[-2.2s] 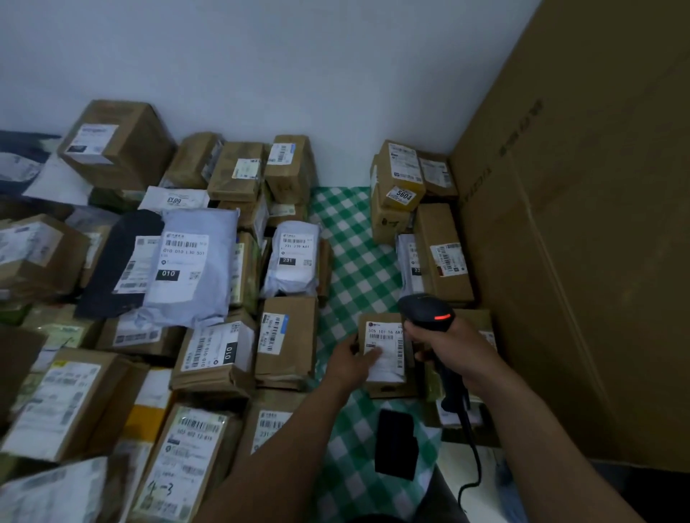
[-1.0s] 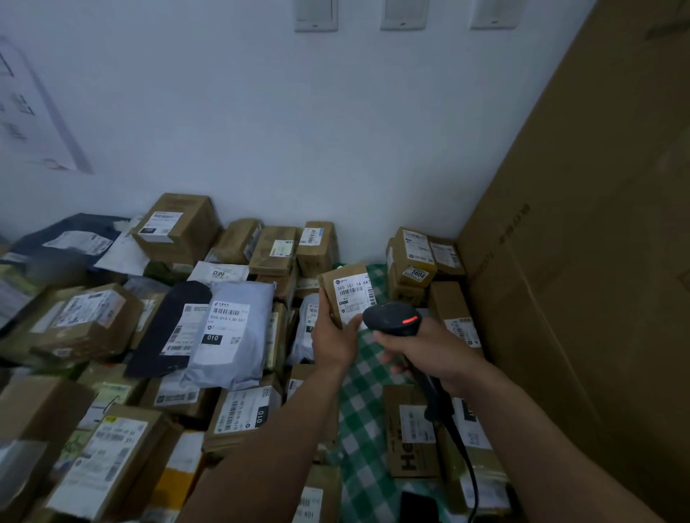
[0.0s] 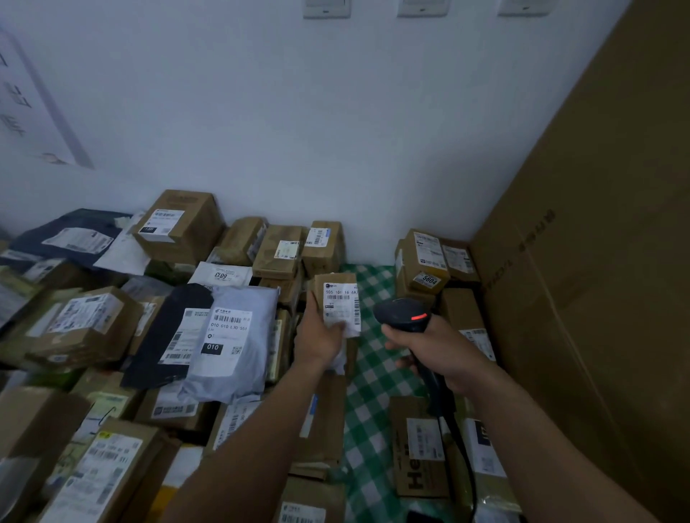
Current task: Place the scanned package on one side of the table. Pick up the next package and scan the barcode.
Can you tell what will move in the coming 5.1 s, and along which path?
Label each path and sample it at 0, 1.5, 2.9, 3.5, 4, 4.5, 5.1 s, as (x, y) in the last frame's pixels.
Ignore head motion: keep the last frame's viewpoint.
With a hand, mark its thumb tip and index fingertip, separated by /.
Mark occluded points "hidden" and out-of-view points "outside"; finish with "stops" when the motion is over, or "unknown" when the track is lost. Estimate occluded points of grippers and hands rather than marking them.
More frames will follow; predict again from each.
black handheld barcode scanner: (405, 318) (471, 411) (410, 383) (414, 382) (389, 409) (408, 381) (457, 270)
small brown box with large white label: (339, 305) (321, 306) stops
flat brown box with black lettering: (419, 446) (423, 442) (355, 350) (354, 349) (318, 429) (309, 416) (320, 409)
left hand: (341, 322)/(321, 292) (413, 468)/(404, 446) (333, 325)/(343, 311) (332, 331)/(342, 316) (305, 436)/(306, 398) (339, 435)/(326, 392) (415, 268)/(406, 263)
right hand: (380, 322)/(382, 314) (447, 417)/(448, 412) (387, 400)/(392, 383) (391, 401)/(392, 385) (367, 424)/(367, 406) (384, 390)/(386, 384) (435, 273)/(434, 282)

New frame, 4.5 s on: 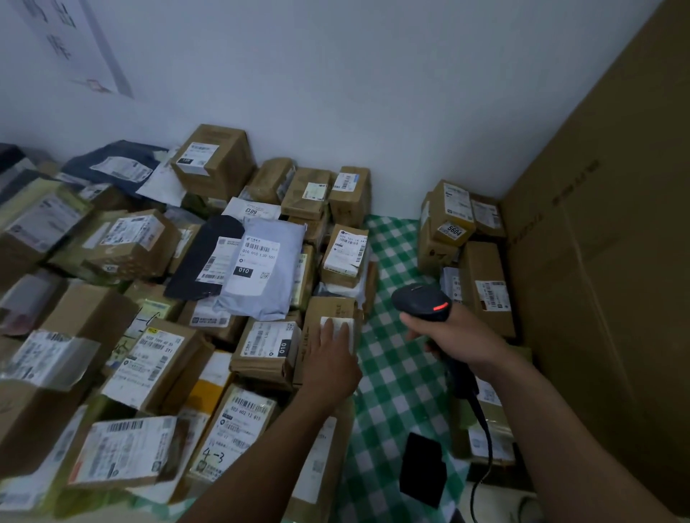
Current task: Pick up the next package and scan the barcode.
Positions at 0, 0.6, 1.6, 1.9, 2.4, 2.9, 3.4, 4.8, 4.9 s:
black handheld barcode scanner: (424, 306) (484, 214) (484, 214) (487, 209) (468, 203) (459, 204) (457, 201) (459, 220) (461, 220)
small yellow and brown box: (452, 212) (452, 212) (456, 203) (458, 197) (441, 178) (401, 188) (395, 187) (399, 210) (400, 210)
left hand: (354, 356)/(344, 319) (442, 213)/(432, 209) (445, 220)/(449, 222) (449, 216)/(450, 213) (429, 216)/(412, 184) (403, 231)/(379, 185) (395, 232)/(378, 190) (402, 236)/(393, 226) (402, 237)/(394, 225)
right hand: (400, 312)/(403, 307) (462, 215)/(459, 225) (464, 209)/(470, 211) (468, 205)/(473, 203) (448, 202)/(454, 196) (434, 208)/(432, 216) (434, 204)/(433, 213) (444, 217)/(446, 222) (446, 217)/(448, 222)

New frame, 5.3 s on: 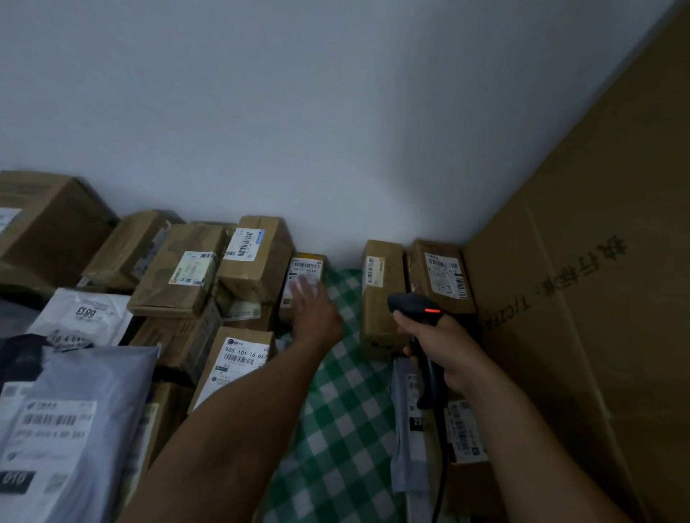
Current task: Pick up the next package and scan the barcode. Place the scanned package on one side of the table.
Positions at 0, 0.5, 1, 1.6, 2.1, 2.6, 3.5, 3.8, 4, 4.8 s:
black handheld barcode scanner: (416, 312) (430, 311) (385, 344) outside outside (392, 522) (416, 341) (421, 341) (425, 341) (474, 343)
narrow brown box with small label: (382, 289) (374, 285) (333, 309) (230, 451) (226, 503) (256, 467) (333, 297) (334, 295) (330, 293) (328, 289)
left hand: (332, 310)/(319, 287) (380, 309)/(361, 294) (316, 317)/(309, 284) (228, 381)/(247, 338) (233, 406)/(256, 363) (260, 394)/(265, 346) (350, 319)/(334, 298) (351, 324)/(326, 297) (344, 328)/(331, 296) (420, 301)/(420, 291)
right hand: (394, 312)/(396, 314) (403, 314)/(403, 320) (348, 351)/(365, 323) outside/(305, 513) outside outside/(350, 473) (390, 343)/(394, 350) (397, 343)/(399, 348) (401, 343)/(402, 350) (443, 337)/(442, 347)

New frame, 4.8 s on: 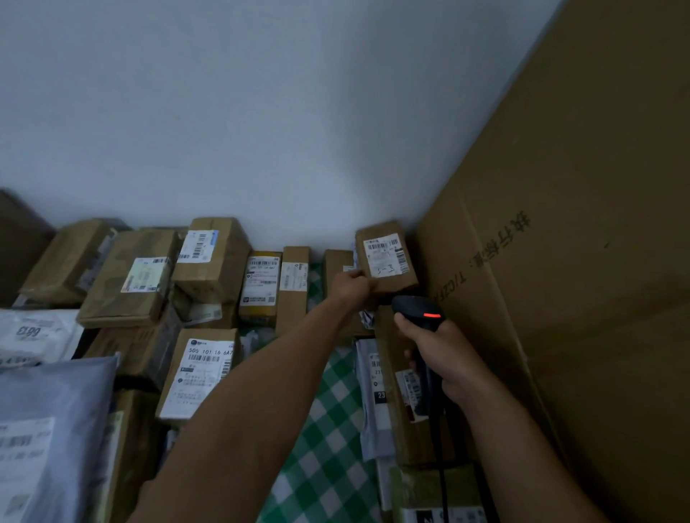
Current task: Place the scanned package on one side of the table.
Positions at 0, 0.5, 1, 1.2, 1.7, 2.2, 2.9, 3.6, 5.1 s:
black handheld barcode scanner: (419, 315) (402, 319) (358, 375) (348, 397) (289, 363) (207, 317) (365, 289) (402, 297) (403, 327)
taped brown box with handwritten label: (386, 259) (332, 260) (303, 302) (294, 305) (237, 291) (114, 252) (125, 263) stops
large grey mailer with 010 label: (367, 315) (367, 315) (367, 315) (367, 315) (367, 315) (367, 315) (367, 315) (368, 266) (285, 346)
left hand: (374, 285)/(374, 276) (315, 297)/(306, 267) (277, 357)/(267, 316) (266, 367)/(255, 326) (204, 346)/(196, 307) (64, 264)/(81, 260) (316, 289)/(312, 277) (356, 284)/(357, 285) (280, 378)/(267, 349)
right hand: (394, 313)/(394, 321) (371, 326)/(372, 321) (310, 392)/(316, 385) (297, 416)/(304, 406) (241, 383)/(253, 374) (174, 336)/(184, 329) (339, 298)/(344, 308) (379, 300)/(380, 308) (349, 354)/(380, 315)

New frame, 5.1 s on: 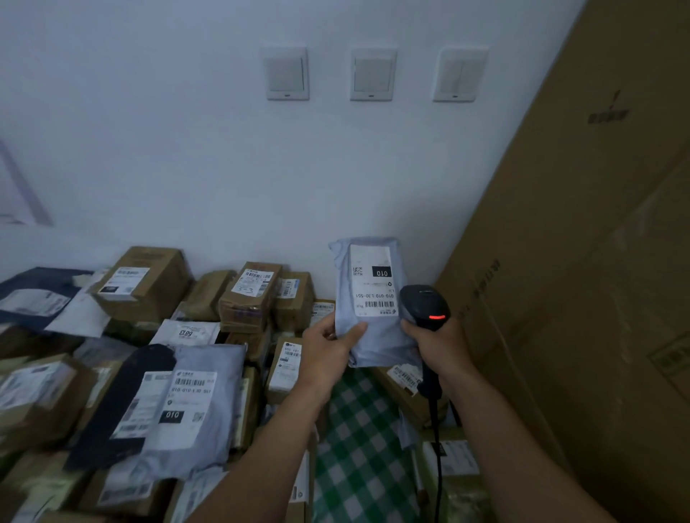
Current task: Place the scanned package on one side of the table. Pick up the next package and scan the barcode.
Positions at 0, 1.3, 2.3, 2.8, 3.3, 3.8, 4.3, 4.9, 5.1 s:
black handheld barcode scanner: (426, 311) (375, 330) (353, 365) (439, 372) (434, 359) (389, 347) (368, 356) (409, 369) (415, 376)
large grey mailer with 010 label: (372, 300) (320, 293) (196, 382) stops
long brown box with barcode label: (409, 385) (409, 385) (399, 373) (395, 367) (388, 348) (345, 319) (329, 321) (357, 375) (360, 407)
left hand: (364, 326)/(358, 312) (316, 329)/(300, 310) (287, 365)/(286, 343) (417, 386)/(402, 379) (398, 373)/(368, 351) (343, 317)/(329, 305) (328, 314)/(319, 305) (368, 388)/(351, 366) (371, 419)/(359, 409)
right hand: (397, 322)/(413, 309) (350, 342)/(353, 343) (331, 378)/(334, 372) (419, 381)/(421, 386) (414, 365)/(415, 365) (371, 358)/(372, 352) (349, 373)/(351, 351) (389, 379)/(392, 379) (396, 385)/(399, 388)

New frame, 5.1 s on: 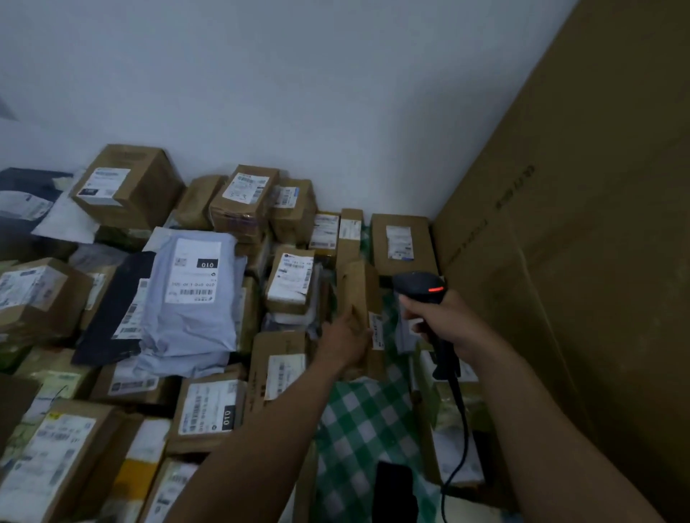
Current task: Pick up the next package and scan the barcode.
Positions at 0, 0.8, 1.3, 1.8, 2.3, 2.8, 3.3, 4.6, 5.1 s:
black handheld barcode scanner: (422, 290) (432, 280) (438, 279) (442, 271) (447, 256) (447, 259) (454, 255) (454, 278) (464, 289)
wide flat brown box: (402, 246) (402, 246) (410, 234) (405, 213) (388, 197) (389, 206) (388, 206) (403, 235) (403, 235)
small grey mailer with 231 label: (408, 329) (408, 329) (408, 329) (408, 329) (408, 329) (408, 329) (408, 329) (420, 304) (416, 289)
left hand: (372, 330)/(360, 320) (386, 280)/(382, 276) (397, 255)/(379, 256) (389, 251)/(360, 230) (380, 262)/(352, 232) (380, 268)/(351, 235) (378, 257)/(350, 232) (411, 307)/(404, 297) (399, 302)/(386, 291)
right hand: (400, 298)/(403, 301) (413, 285)/(414, 289) (421, 281)/(420, 287) (424, 273)/(424, 277) (422, 260)/(424, 264) (422, 264)/(424, 265) (431, 257)/(431, 260) (435, 281)/(436, 285) (442, 293)/(442, 302)

